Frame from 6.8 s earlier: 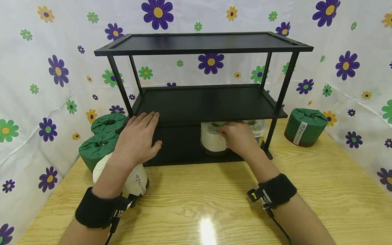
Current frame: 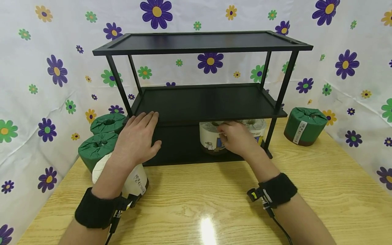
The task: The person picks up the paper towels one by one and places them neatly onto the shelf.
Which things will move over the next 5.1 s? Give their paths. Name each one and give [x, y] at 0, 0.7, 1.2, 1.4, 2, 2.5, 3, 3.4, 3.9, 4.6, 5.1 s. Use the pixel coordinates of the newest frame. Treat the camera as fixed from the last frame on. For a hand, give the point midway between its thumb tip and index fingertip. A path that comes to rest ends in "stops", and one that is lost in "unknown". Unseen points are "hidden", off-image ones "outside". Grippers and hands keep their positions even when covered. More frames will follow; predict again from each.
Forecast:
white wrapped paper roll: [124, 178] [124, 178] [124, 178] [124, 178] [124, 178] [144, 178] [166, 173] [171, 164] [172, 148] [170, 142] [172, 142]
right hand: [212, 133] [214, 120] stops

